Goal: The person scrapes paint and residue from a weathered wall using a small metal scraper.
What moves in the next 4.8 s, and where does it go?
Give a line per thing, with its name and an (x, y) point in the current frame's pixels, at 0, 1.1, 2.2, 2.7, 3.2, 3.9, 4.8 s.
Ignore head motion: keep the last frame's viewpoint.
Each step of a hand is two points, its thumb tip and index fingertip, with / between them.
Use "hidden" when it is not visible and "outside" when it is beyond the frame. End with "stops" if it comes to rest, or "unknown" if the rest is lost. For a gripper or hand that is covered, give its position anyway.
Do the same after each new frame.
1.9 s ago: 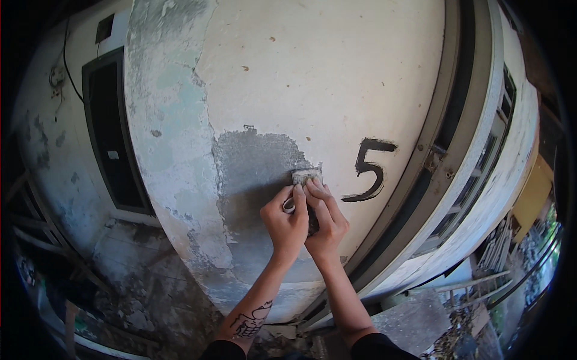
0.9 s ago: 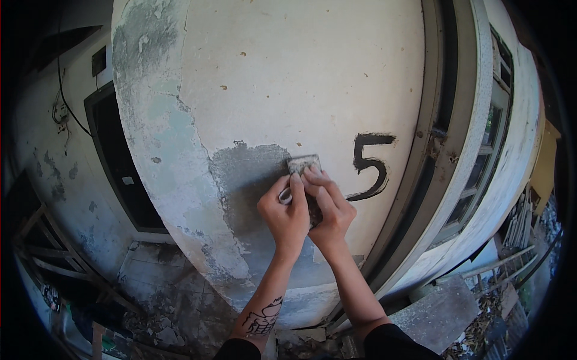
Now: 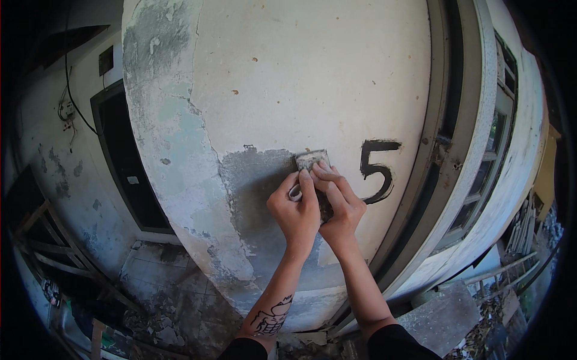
paint-stained metal scraper blade: (317, 179) (354, 179) (347, 195) (347, 195) (316, 197) (329, 199) (341, 200)
folded reddish sandpaper piece: (296, 193) (249, 293) (276, 315) hidden hidden hidden hidden
left hand: (304, 172)/(309, 178) (268, 276)/(272, 270) (289, 296)/(290, 286) (326, 216)/(331, 189) (306, 212)/(305, 195) (318, 209)/(317, 197) (325, 207)/(321, 197)
right hand: (311, 190)/(315, 176) (364, 178)/(357, 166) (346, 196)/(340, 182) (350, 189)/(347, 173) (321, 190)/(317, 179) (332, 197)/(327, 184) (342, 192)/(342, 176)

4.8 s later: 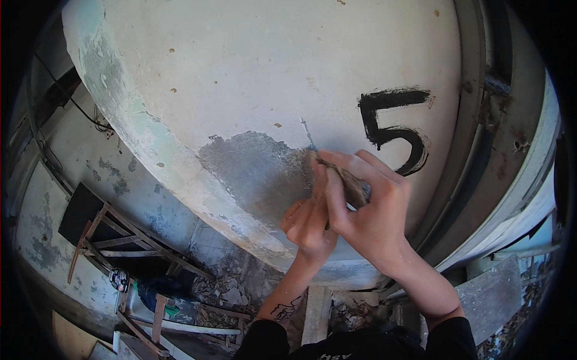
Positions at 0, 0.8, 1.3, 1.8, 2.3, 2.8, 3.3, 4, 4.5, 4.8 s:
paint-stained metal scraper blade: (345, 182) (337, 225) (302, 196) (302, 179) (299, 185) (305, 180) (313, 188) (316, 178) stops
folded reddish sandpaper piece: hidden hidden (272, 212) (272, 202) (262, 200) (270, 193) (283, 197) (288, 190) stops
left hand: (333, 188)/(326, 175) (313, 215)/(320, 200) (278, 183)/(283, 179) (282, 172)/(294, 181) (282, 169)/(291, 176) (287, 164)/(296, 175) (295, 169)/(305, 180) (295, 162)/(307, 177) stops
right hand: (339, 175)/(335, 156) (340, 220)/(337, 209) (309, 188)/(316, 198) (307, 168)/(316, 190) (303, 169)/(312, 190) (308, 161)/(317, 188) (315, 164)/(316, 192) (318, 154)/(314, 179) (320, 151)/(315, 175) (320, 154)/(315, 173)

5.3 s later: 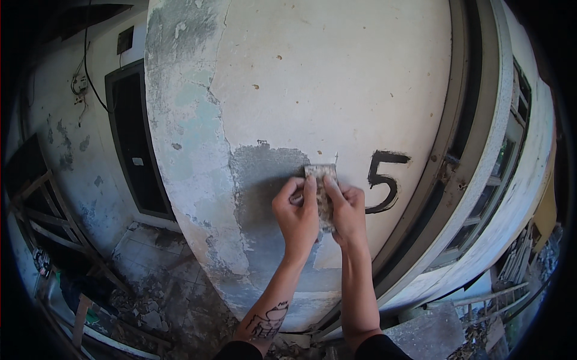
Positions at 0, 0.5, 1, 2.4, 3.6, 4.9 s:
paint-stained metal scraper blade: (322, 195) (324, 187) (323, 189) (310, 202) (355, 209) (363, 189)
folded reddish sandpaper piece: (296, 197) (298, 188) (296, 192) (284, 202) (323, 227) (282, 213)
left hand: (311, 177)/(315, 194) (313, 167)/(317, 184) (312, 166)/(315, 184) (299, 182)/(303, 198) (341, 206)/(340, 221) (330, 201)/(342, 185)
right hand: (326, 177)/(318, 194) (329, 167)/(319, 183) (329, 167)/(320, 183) (315, 182)/(306, 198) (358, 211)/(351, 208) (360, 182)/(352, 172)

